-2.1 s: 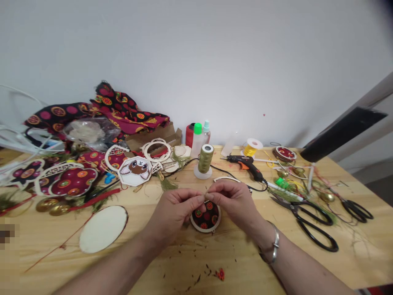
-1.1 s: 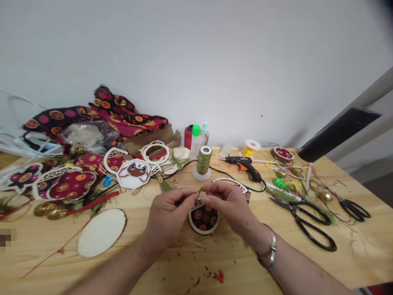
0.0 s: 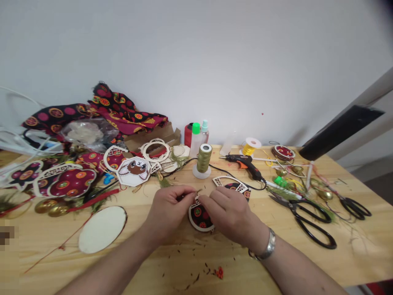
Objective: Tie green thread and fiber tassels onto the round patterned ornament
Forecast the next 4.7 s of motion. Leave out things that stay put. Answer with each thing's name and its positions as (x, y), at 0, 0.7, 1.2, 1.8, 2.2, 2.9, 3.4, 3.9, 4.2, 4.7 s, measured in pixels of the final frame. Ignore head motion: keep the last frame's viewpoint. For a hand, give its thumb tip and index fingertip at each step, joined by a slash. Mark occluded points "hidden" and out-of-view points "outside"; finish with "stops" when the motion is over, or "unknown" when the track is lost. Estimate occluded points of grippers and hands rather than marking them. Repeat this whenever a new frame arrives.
green thread tassel: (198, 193) (205, 196) (198, 190) (198, 191) (198, 194) (199, 189) (198, 189) (204, 199) (201, 191) (198, 189)
left hand: (196, 194)/(200, 196) (202, 199)/(203, 204) (195, 188)/(197, 193) (198, 191)/(199, 194) (197, 195)/(201, 199) (196, 191)/(198, 196) (195, 191)/(197, 193) (203, 204)/(208, 207) (199, 194)/(201, 199) (196, 190)/(198, 191)
right hand: (207, 204)/(201, 203) (204, 195)/(203, 198) (204, 200)/(196, 201) (204, 206)/(199, 211) (205, 208)/(203, 210) (204, 198)/(200, 203) (206, 208)/(197, 207) (210, 195)/(205, 198) (205, 195)/(201, 200) (205, 199)/(197, 201)

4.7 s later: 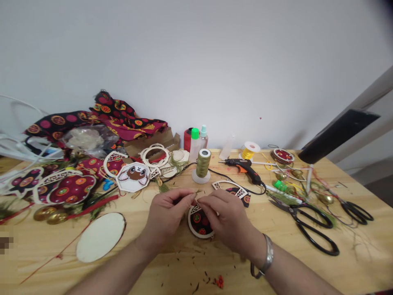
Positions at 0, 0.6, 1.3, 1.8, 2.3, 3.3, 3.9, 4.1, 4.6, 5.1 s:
green thread tassel: (197, 194) (200, 204) (200, 196) (200, 199) (206, 206) (196, 192) (200, 203) (203, 205) (198, 197) (203, 201)
left hand: (195, 196)/(197, 197) (201, 208)/(206, 215) (197, 198)/(199, 199) (198, 202)/(201, 204) (204, 211)/(209, 211) (196, 191)/(196, 194) (204, 207)/(204, 209) (204, 206)/(203, 214) (200, 198)/(201, 203) (203, 202)/(205, 207)
right hand: (205, 205)/(197, 206) (207, 215)/(204, 219) (206, 209)/(203, 210) (205, 217)/(205, 221) (209, 201)/(206, 206) (202, 212)/(198, 214) (207, 205)/(202, 210) (206, 199)/(203, 203) (200, 201)/(201, 196) (202, 197)/(205, 201)

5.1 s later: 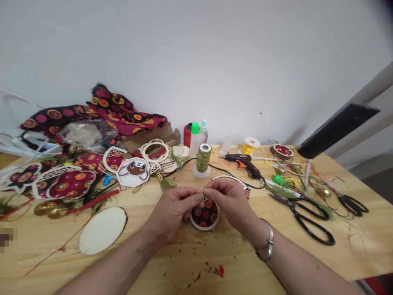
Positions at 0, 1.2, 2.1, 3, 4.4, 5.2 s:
green thread tassel: (204, 194) (202, 193) (197, 188) (193, 186) (205, 198) (198, 187)
left hand: (204, 195)/(206, 200) (202, 195)/(204, 198) (197, 188)/(197, 192) (194, 185)/(194, 188) (205, 201)/(205, 203) (198, 188)/(198, 192)
right hand: (203, 191)/(205, 194) (203, 191)/(204, 190) (201, 191)/(200, 200) (198, 208)/(203, 223) (210, 192)/(203, 196) (203, 196)/(198, 201)

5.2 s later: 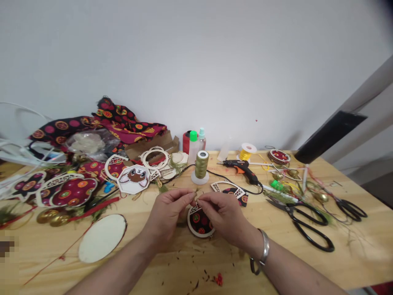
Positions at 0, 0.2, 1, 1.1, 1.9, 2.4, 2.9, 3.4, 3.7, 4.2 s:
green thread tassel: (196, 194) (194, 193) (193, 192) (193, 192) (192, 191) (191, 191) (192, 192) (190, 190) stops
left hand: (196, 195)/(196, 199) (195, 193)/(195, 198) (194, 193)/(193, 201) (194, 192)/(192, 201) (192, 192)/(191, 198) (191, 192)/(192, 198) (191, 193)/(192, 199) (190, 190)/(188, 195) (190, 189)/(187, 190) (188, 188)/(187, 191)
right hand: (201, 203)/(196, 208) (200, 204)/(195, 210) (201, 203)/(198, 212) (201, 204)/(197, 213) (198, 214)/(198, 228) (198, 219)/(203, 235) (197, 224)/(202, 236) (195, 219)/(194, 223) (249, 214)/(233, 205) (312, 226)/(302, 215)

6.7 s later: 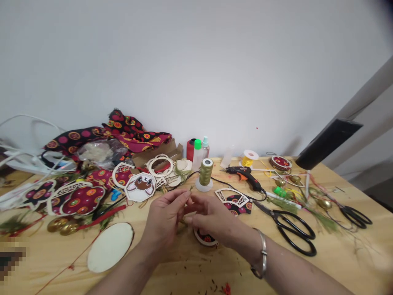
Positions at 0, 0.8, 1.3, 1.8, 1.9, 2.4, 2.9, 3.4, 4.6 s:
green thread tassel: (187, 201) (190, 199) (201, 210) (199, 199) (197, 198) (195, 196) (197, 200) (206, 209) (198, 198)
left hand: (191, 193)/(190, 194) (193, 194)/(190, 193) (207, 211)/(207, 216) (200, 199)/(198, 208) (198, 197)/(196, 205) (196, 196)/(194, 201) (202, 204)/(201, 202) (209, 209)/(209, 214) (198, 197)/(198, 202)
right hand: (186, 222)/(176, 206) (182, 221)/(183, 217) (206, 207)/(205, 213) (203, 200)/(203, 204) (203, 201)/(202, 206) (207, 201)/(201, 199) (201, 218)/(193, 221) (203, 203)/(206, 205) (201, 202)/(199, 206)

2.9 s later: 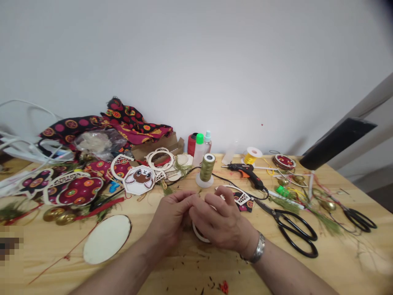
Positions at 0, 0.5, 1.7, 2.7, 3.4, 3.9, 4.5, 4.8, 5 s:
green thread tassel: (196, 196) (206, 205) (198, 194) (196, 191) (199, 193) stops
left hand: (202, 200)/(201, 198) (209, 205)/(209, 210) (198, 193)/(198, 197) (197, 192)/(195, 198) (199, 196)/(198, 200) stops
right hand: (200, 214)/(192, 216) (203, 199)/(206, 201) (201, 198)/(199, 202) (206, 190)/(207, 188) (204, 196)/(203, 196) (203, 197)/(200, 200) stops

